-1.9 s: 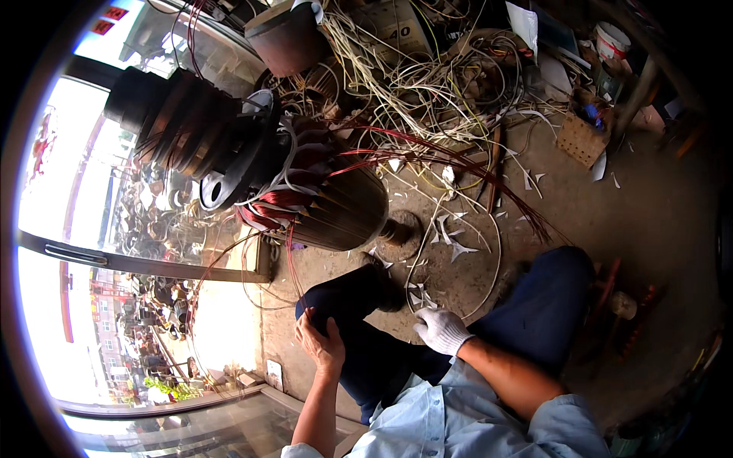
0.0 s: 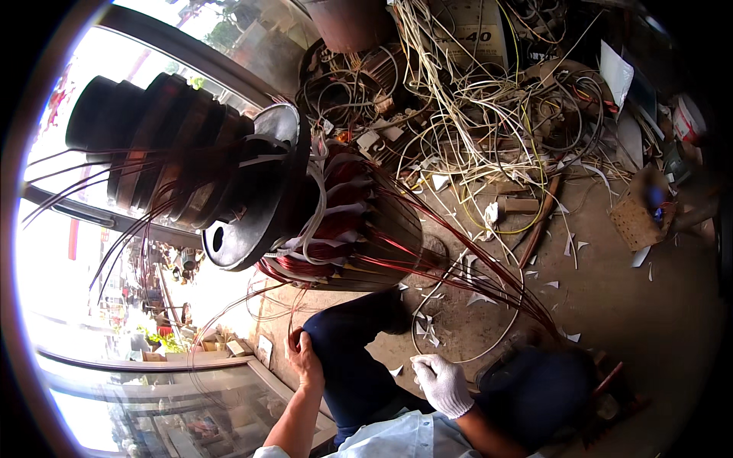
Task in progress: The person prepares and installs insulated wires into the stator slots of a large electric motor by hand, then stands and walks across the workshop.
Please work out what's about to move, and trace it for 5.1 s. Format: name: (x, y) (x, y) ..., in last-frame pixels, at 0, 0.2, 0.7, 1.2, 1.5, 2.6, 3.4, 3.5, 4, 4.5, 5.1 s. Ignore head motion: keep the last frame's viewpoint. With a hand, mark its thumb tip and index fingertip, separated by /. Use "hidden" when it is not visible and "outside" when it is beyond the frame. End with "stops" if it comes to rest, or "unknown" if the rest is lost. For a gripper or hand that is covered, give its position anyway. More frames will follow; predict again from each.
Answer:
bundle of red copper wire leads: (481, 254) (481, 254) (428, 138) (571, 203) (656, 279) (496, 266) stops
bundle of red copper wire leads: (235, 303) (235, 303) (235, 303) (235, 303) (235, 303) (231, 297) (202, 318) (194, 336) (211, 272) (111, 280) (237, 280)
left hand: (303, 333)/(303, 329) (311, 334)/(308, 330) (329, 342)/(319, 335) (329, 350)/(304, 337) (355, 377)/(325, 363) (248, 298)/(258, 287) (234, 308)/(232, 305) (215, 299)/(214, 295) (181, 231)/(180, 231) (188, 286)/(180, 277) (235, 282)/(235, 271)
right hand: (418, 367)/(416, 361) (434, 354)/(429, 343) (408, 148)/(425, 140) (601, 341)/(578, 342) unknown

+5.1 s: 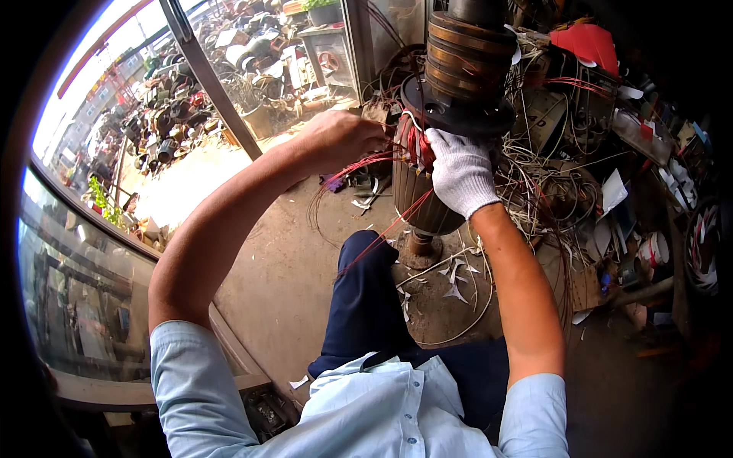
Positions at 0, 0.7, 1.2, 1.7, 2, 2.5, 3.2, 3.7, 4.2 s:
bundle of red copper wire leads: (384, 143) (354, 68) (431, 77) (361, 65) (363, 77) (365, 51) (350, 49) (317, 13) (331, 70)
left hand: (377, 145)/(373, 138) (397, 90)/(391, 87) (416, 73)/(410, 75) (385, 84)/(393, 77) (379, 139)/(396, 131) (401, 108)/(400, 100) (404, 108)/(395, 94) (385, 64)/(386, 60) (399, 106)/(396, 104)
right hand: (441, 157)/(434, 129) (422, 138)/(429, 130) (423, 139)/(428, 134) (420, 130)/(431, 113) (420, 126)/(431, 111) (419, 128)/(431, 110) (422, 124)/(434, 111) (420, 134)/(431, 127) (420, 135)/(430, 140)

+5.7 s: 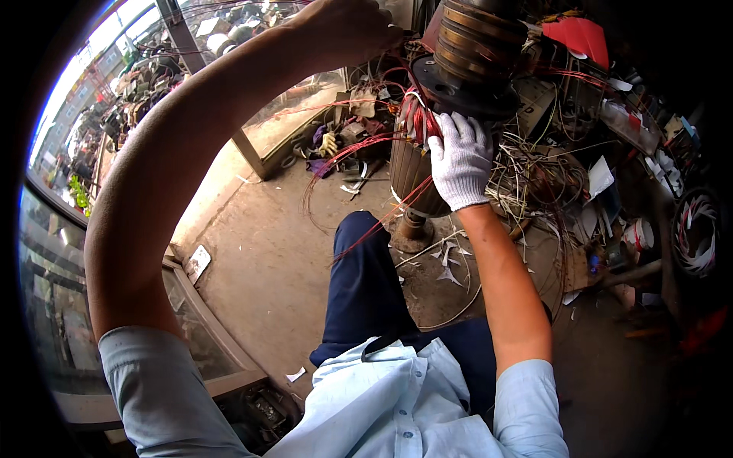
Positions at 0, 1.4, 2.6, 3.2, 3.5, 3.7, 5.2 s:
bundle of red copper wire leads: (403, 74) (386, 36) (422, 263) (623, 134) (570, 209) (545, 228) hidden
left hand: (376, 46)/(370, 44) (387, 91)/(415, 71) (429, 260)/(448, 240) (465, 272)/(486, 261) (444, 252)/(465, 241) (417, 195)/(439, 179) (359, 133)/(348, 142)
right hand: (434, 136)/(446, 115) (428, 122)/(439, 101) (440, 173)/(475, 138) (502, 157)/(502, 158) (554, 180)/(544, 175) (534, 215)/(532, 203) (479, 215)/(485, 183)

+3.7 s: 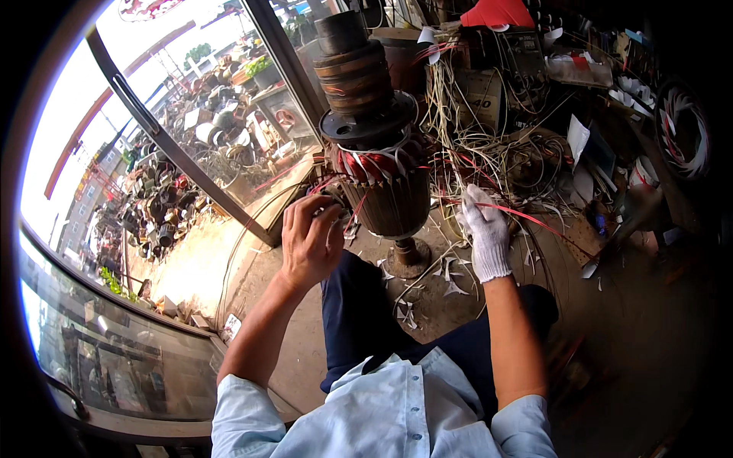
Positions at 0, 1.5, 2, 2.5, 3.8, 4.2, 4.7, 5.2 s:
bundle of red copper wire leads: (498, 208) hidden hidden (479, 229) stops
bundle of red copper wire leads: hidden (259, 149) hidden hidden hidden hidden hidden (326, 124)
left hand: (333, 222)/(336, 204) (259, 196)/(270, 202) (264, 264)/(275, 257) (285, 305)/(298, 290) (402, 323)/(425, 308) (430, 336)/(439, 314) (332, 139)/(322, 142) (325, 134)/(331, 132)
right hand: (470, 200)/(469, 190) (405, 220)/(402, 191) (439, 257)/(436, 229) (441, 271)/(443, 247) (452, 289)/(457, 270) (453, 288)/(461, 269) (450, 286)/(452, 268) (419, 276)/(419, 261)

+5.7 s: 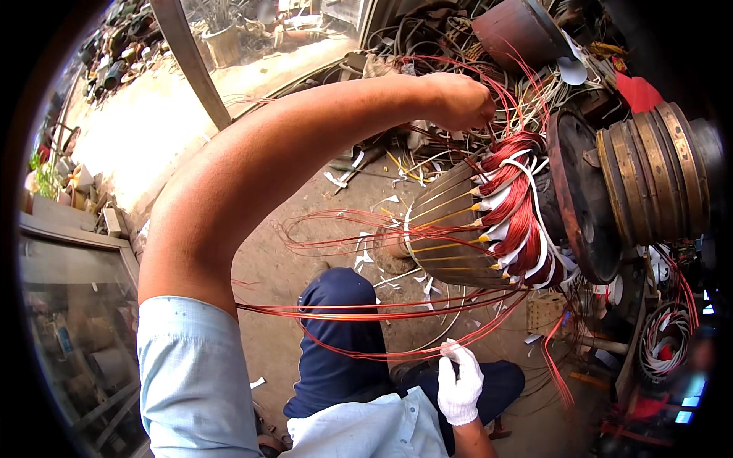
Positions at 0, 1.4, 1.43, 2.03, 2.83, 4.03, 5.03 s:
bundle of red copper wire leads: (493, 120) (464, 16) (457, 1) outside (454, 75) (525, 156) (468, 132)
left hand: (479, 124)/(478, 121) (455, 1)/outside outside outside (432, 69)/(420, 76) (521, 129)/(505, 136) (538, 170)/(539, 182)
right hand: (443, 360)/(449, 349) (428, 365)/(439, 349) (431, 365)/(442, 350) (455, 381)/(470, 366) (481, 367)/(478, 352) (564, 141)/(503, 138) (478, 72)/(406, 86)

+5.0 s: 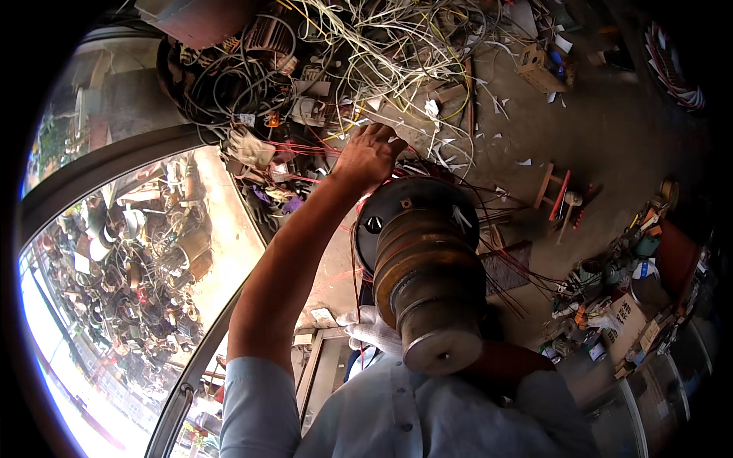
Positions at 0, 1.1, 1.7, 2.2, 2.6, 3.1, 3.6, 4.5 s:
bundle of red copper wire leads: (356, 286) hidden hidden hidden (380, 316) (400, 293) (415, 287) (442, 279)
left hand: (388, 154)/(400, 145) (391, 157)/(414, 151) (431, 176)/(447, 170) (426, 152)/(434, 144) (323, 247)/(332, 238) (366, 227)/(375, 213) (378, 224)/(369, 207) (389, 218)/(364, 207)
right hand: (349, 329)/(346, 328) (341, 327)/(336, 328) (337, 322)/(331, 324) (346, 328)/(342, 331) (372, 322)/(369, 325) (388, 310)/(381, 307) (412, 297)/(404, 293) (444, 296)/(428, 283)

